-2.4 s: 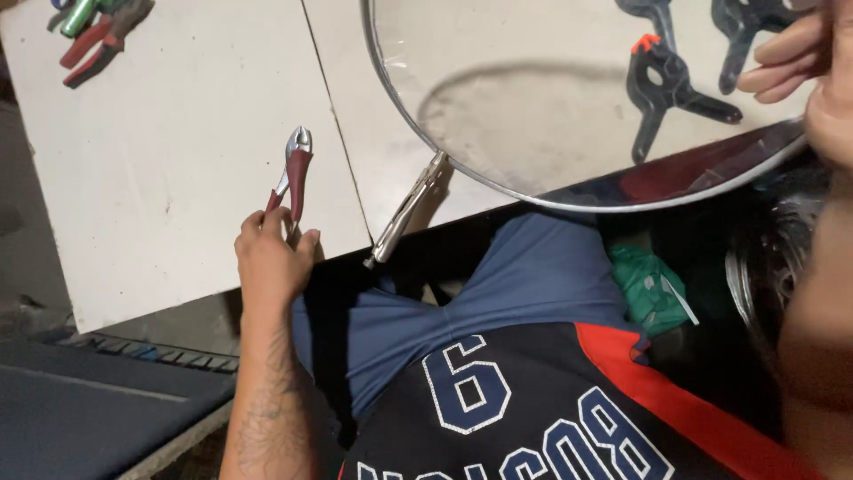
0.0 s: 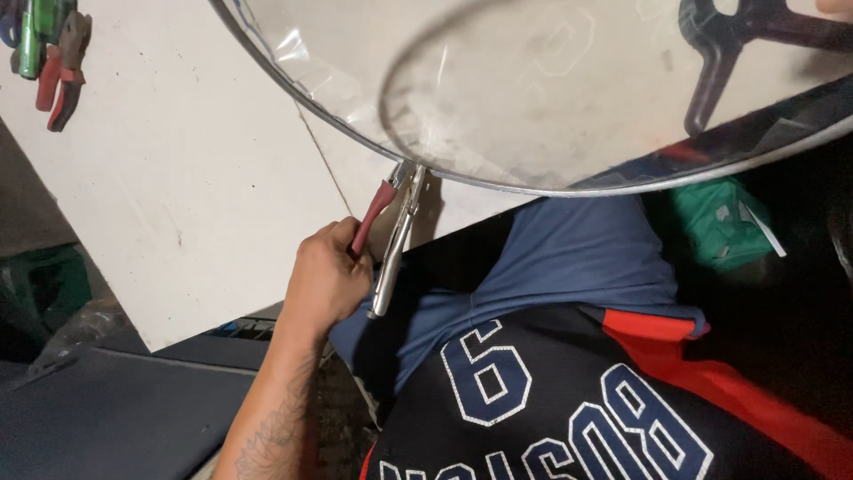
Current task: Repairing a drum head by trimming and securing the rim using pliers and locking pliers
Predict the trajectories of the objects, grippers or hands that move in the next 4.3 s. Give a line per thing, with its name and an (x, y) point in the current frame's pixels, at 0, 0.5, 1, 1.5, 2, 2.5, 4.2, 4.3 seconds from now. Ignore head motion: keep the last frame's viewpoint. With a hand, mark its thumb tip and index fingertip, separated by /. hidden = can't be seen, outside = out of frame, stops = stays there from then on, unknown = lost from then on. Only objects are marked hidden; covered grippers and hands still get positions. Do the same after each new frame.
clear drum head with metal rim: hidden hidden (553, 74) (435, 141) (614, 179) (712, 238) hidden (743, 102)
red-handled pliers with silver jaws: (378, 209) (381, 208) (369, 215) (373, 263) (427, 349) (486, 299) (501, 227) (499, 227)
silver locking pliers: hidden hidden (392, 240) (389, 318) (419, 282) (442, 294) hidden (450, 238)
left hand: (360, 258)/(364, 252) (367, 261)/(371, 248) (355, 262)/(355, 264) (375, 314)/(384, 283) (418, 396)/(425, 355) (473, 341)/(497, 301) (512, 264)/(507, 280) (507, 260)/(506, 277)

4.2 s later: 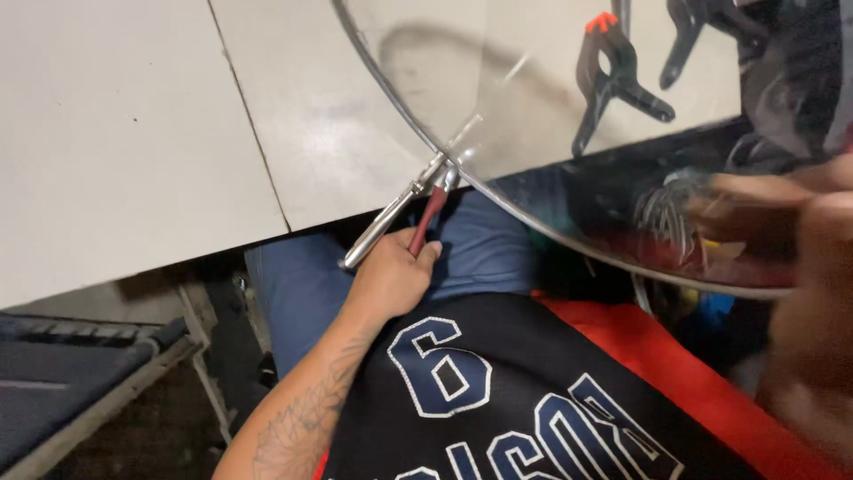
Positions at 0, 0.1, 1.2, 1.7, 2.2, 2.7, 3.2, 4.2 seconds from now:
clear drum head with metal rim: hidden (633, 129) (657, 156) (697, 132) (710, 117) (708, 134) (706, 151) (704, 146)
red-handled pliers with silver jaws: (432, 212) (429, 211) (424, 212) (436, 221) (447, 223) (462, 225) (461, 226) (467, 231)
silver locking pliers: hidden (394, 210) (411, 211) (465, 209) (491, 195) (489, 199) (486, 204) (499, 216)
left hand: (434, 249)/(427, 265) (430, 245)/(426, 262) (426, 245)/(411, 264) (433, 255)/(417, 273) (447, 260)/(434, 272) (462, 252)/(443, 272) (463, 261)/(434, 274) (465, 265)/(438, 281)

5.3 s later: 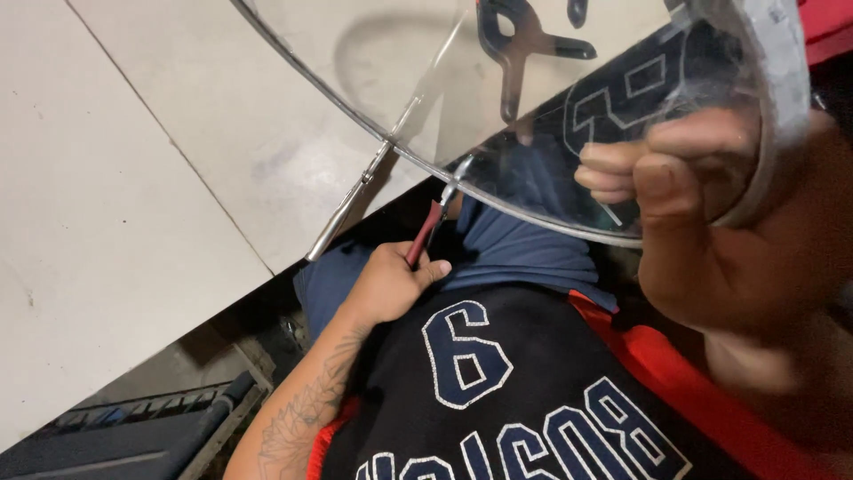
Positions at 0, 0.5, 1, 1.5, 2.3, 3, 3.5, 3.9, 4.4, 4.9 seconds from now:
clear drum head with metal rim: (540, 93) (523, 92) (531, 96) (506, 97) (492, 98) (490, 97) (491, 101) (493, 101) (494, 108) (437, 99)
red-handled pliers with silver jaws: (429, 229) (433, 226) (432, 230) (436, 232) (437, 232) (441, 231) (446, 235) (444, 233) (443, 233) (388, 249)
silver locking pliers: (349, 200) (343, 201) (340, 200) (339, 201) (334, 199) (326, 192) (321, 195) (318, 182) (317, 191) (314, 190)
left hand: (448, 265)/(417, 277) (440, 259)/(416, 276) (440, 262)/(412, 277) (453, 273)/(419, 278) (453, 273)/(421, 280) (456, 274)/(423, 280) (450, 270)/(418, 284) (461, 275)/(424, 282) (456, 270)/(420, 281) (406, 279)/(396, 290)
right hand: (655, 158)/(660, 140) (647, 149)/(650, 139) (651, 158)/(654, 145) (622, 170)/(601, 172) (612, 181)/(607, 168) (601, 185)/(599, 171) (603, 182)/(600, 172) (600, 189)/(602, 172) (605, 204)/(602, 184) (583, 237)/(579, 245)

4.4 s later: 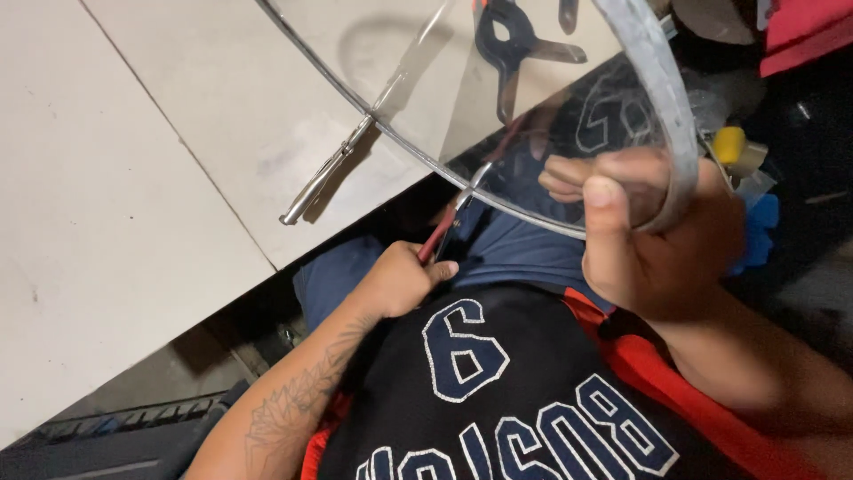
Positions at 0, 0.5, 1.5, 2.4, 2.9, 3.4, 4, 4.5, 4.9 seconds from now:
clear drum head with metal rim: (493, 91) (439, 91) (437, 91) (450, 79) (449, 83) (469, 85) (496, 79) (390, 77) (365, 87)
red-handled pliers with silver jaws: (443, 229) (389, 245) (182, 233) (183, 231) (272, 251) (431, 234) (434, 226) stops
silver locking pliers: (328, 169) (321, 177) (312, 177) (330, 169) (316, 168) (299, 163) (305, 145) (309, 160) (325, 159)
left hand: (456, 265)/(421, 276) (407, 274)/(397, 285) (207, 271)/(184, 265) (206, 273)/(187, 264) (307, 285)/(305, 277) (414, 283)/(436, 263) (418, 274)/(441, 252) (432, 268)/(425, 258) (430, 264)/(432, 267)
right hand: (597, 176)/(594, 161) (578, 219)/(575, 229) (577, 209)/(579, 198) (568, 185)/(562, 151) (583, 176)/(551, 160) (595, 161)/(572, 151) (617, 150)/(613, 129) (577, 206)/(579, 203) (575, 211)/(585, 192)

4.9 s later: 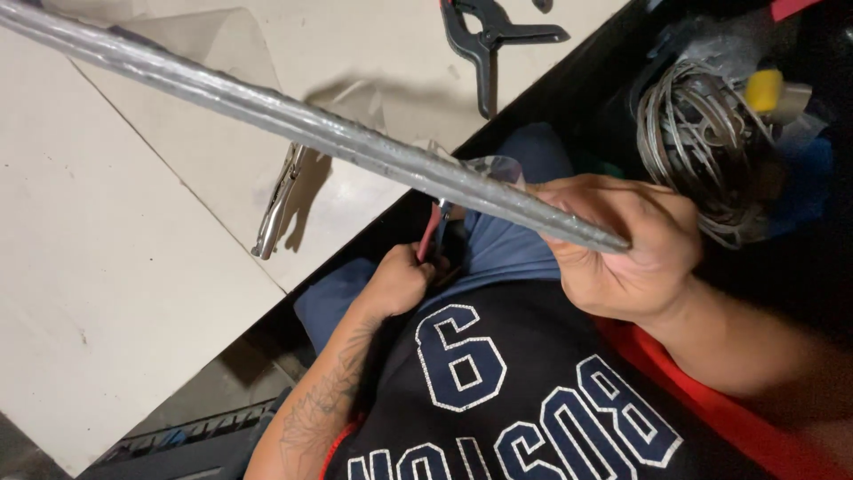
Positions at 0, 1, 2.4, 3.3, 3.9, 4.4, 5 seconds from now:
clear drum head with metal rim: (307, 123) (323, 131) (382, 109) (327, 309) (354, 275) (322, 226) (400, 99)
red-handled pliers with silver jaws: (433, 231) (430, 237) (441, 230) (421, 248) (417, 245) (428, 240) (434, 220)
silver locking pliers: (279, 200) (278, 192) (268, 177) (283, 187) (318, 161) (290, 177) (229, 195)
left hand: (434, 268)/(436, 271) (433, 266)/(439, 263) (438, 272)/(443, 271) (421, 270)/(436, 242) (421, 266)/(430, 233) (439, 256)/(430, 221) (431, 262)/(434, 261)
right hand: (544, 216)/(554, 195) (549, 222)/(548, 211) (554, 221)/(558, 209) (519, 357)/(498, 334) (529, 371)/(517, 353) (533, 266)/(532, 236) (571, 170)/(558, 169)

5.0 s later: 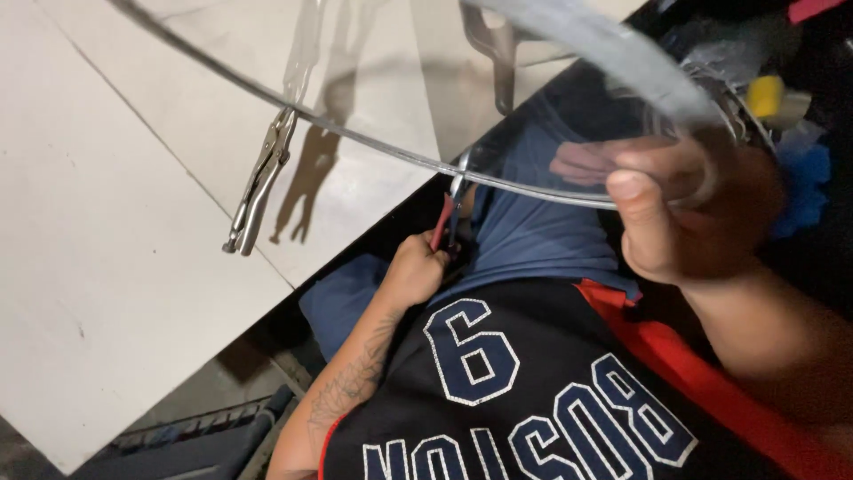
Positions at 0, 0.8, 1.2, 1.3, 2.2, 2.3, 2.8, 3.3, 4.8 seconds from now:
clear drum head with metal rim: (440, 87) (424, 81) (468, 72) (469, 71) (484, 76) (482, 77) (479, 87) (485, 95) (483, 110)
red-handled pliers with silver jaws: (448, 217) (438, 212) (449, 214) (450, 215) (454, 213) (452, 214) (456, 206) (457, 202) (469, 207)
silver locking pliers: (261, 180) (210, 204) (217, 194) (220, 196) (217, 193) (214, 192) (213, 187) (206, 195) (200, 199)
left hand: (444, 260)/(447, 259) (437, 255)/(447, 257) (453, 255)/(441, 264) (453, 257)/(444, 263) (444, 260)/(444, 267) (444, 263)/(447, 244) (454, 245)/(445, 261) (449, 254)/(446, 262) (469, 243)/(478, 201)
right hand: (618, 163)/(600, 163) (566, 144)/(556, 127) (583, 132)/(598, 124) (587, 121)/(606, 134) (593, 149)/(602, 127) (589, 148)/(604, 134) (577, 175)/(589, 142) (593, 117)/(618, 78) (583, 180)/(599, 159)

